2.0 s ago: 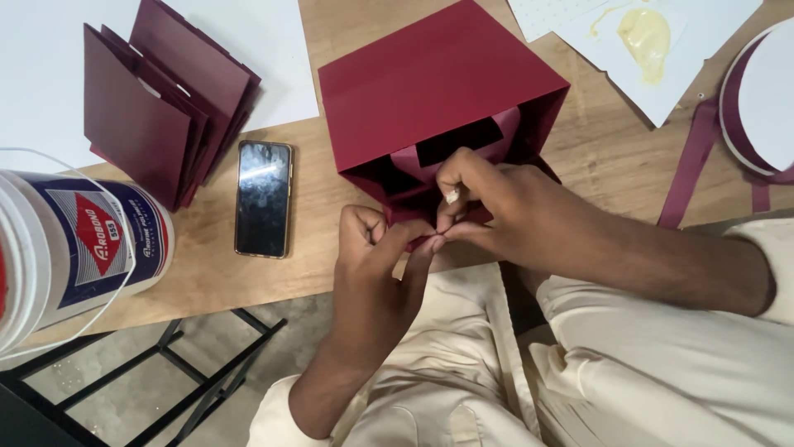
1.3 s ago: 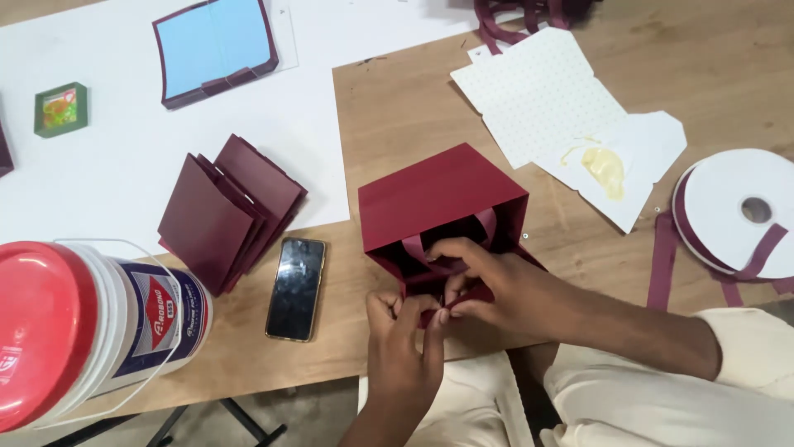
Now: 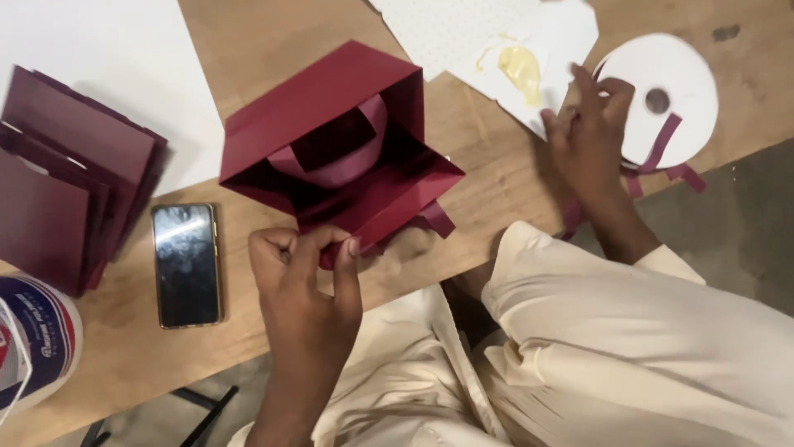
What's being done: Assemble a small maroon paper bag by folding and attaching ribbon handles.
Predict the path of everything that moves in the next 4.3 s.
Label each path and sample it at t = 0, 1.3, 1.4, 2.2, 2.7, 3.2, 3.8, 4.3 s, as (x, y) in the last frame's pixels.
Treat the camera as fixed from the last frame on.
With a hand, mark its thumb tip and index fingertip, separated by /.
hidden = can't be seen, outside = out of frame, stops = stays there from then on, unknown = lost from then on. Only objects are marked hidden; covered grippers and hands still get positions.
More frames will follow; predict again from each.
open maroon paper bag with ribbon handles: (337, 147) (332, 131) (328, 139) (338, 129) (352, 122) (364, 126) (362, 128) (346, 121)
left hand: (356, 245)/(341, 239) (346, 237)/(332, 231) (344, 238)/(331, 232) (351, 235)/(336, 228) (351, 234)/(336, 229) (356, 237)/(344, 226) (355, 239)/(344, 223) (348, 243)/(337, 221)
right hand: (557, 110)/(590, 65) (392, 238)/(361, 186) (370, 239)/(339, 180) (361, 234)/(350, 194) (368, 234)/(357, 213) (371, 232)/(364, 214) (375, 231)/(370, 216) (365, 224)/(339, 176)

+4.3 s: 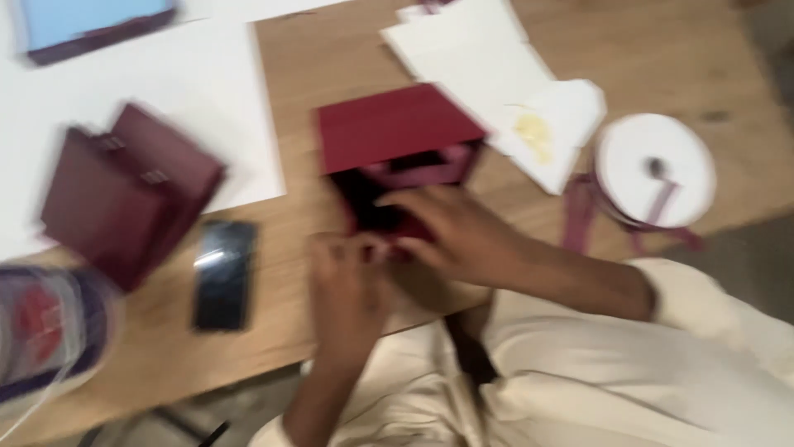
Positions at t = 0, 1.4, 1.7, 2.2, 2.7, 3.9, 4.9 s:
open maroon paper bag with ribbon handles: (395, 159) (376, 159) (388, 180) (385, 197) hidden (396, 145) (390, 147)
left hand: (380, 264)/(374, 242) (348, 220)/(341, 199) (357, 228)/(358, 211) (364, 223)/(355, 209) unknown
right hand: (400, 247)/(384, 204) (404, 258)/(382, 245) (417, 274)/(410, 275) (416, 267)/(394, 247) (412, 259)/(397, 240) (415, 267)/(410, 260) (410, 255)/(400, 221)

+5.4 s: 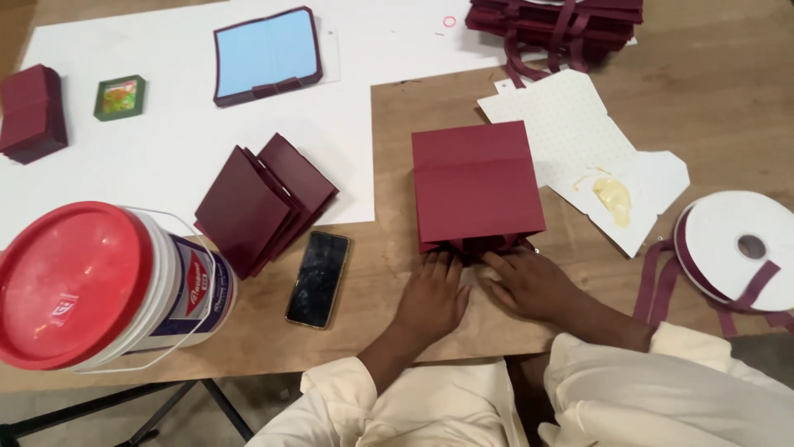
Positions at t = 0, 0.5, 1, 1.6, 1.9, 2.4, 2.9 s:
left hand: (470, 288)/(457, 256) (471, 289)/(457, 257) (471, 287)/(455, 254) (470, 288)/(455, 256) (469, 287)/(453, 256) (458, 283)/(457, 265) (462, 282)/(456, 278)
right hand: (488, 286)/(487, 256) (489, 290)/(487, 260) (490, 293)/(484, 254) (489, 300)/(487, 272) (493, 304)/(487, 268) (543, 240)/(554, 231) (553, 250)/(565, 231)

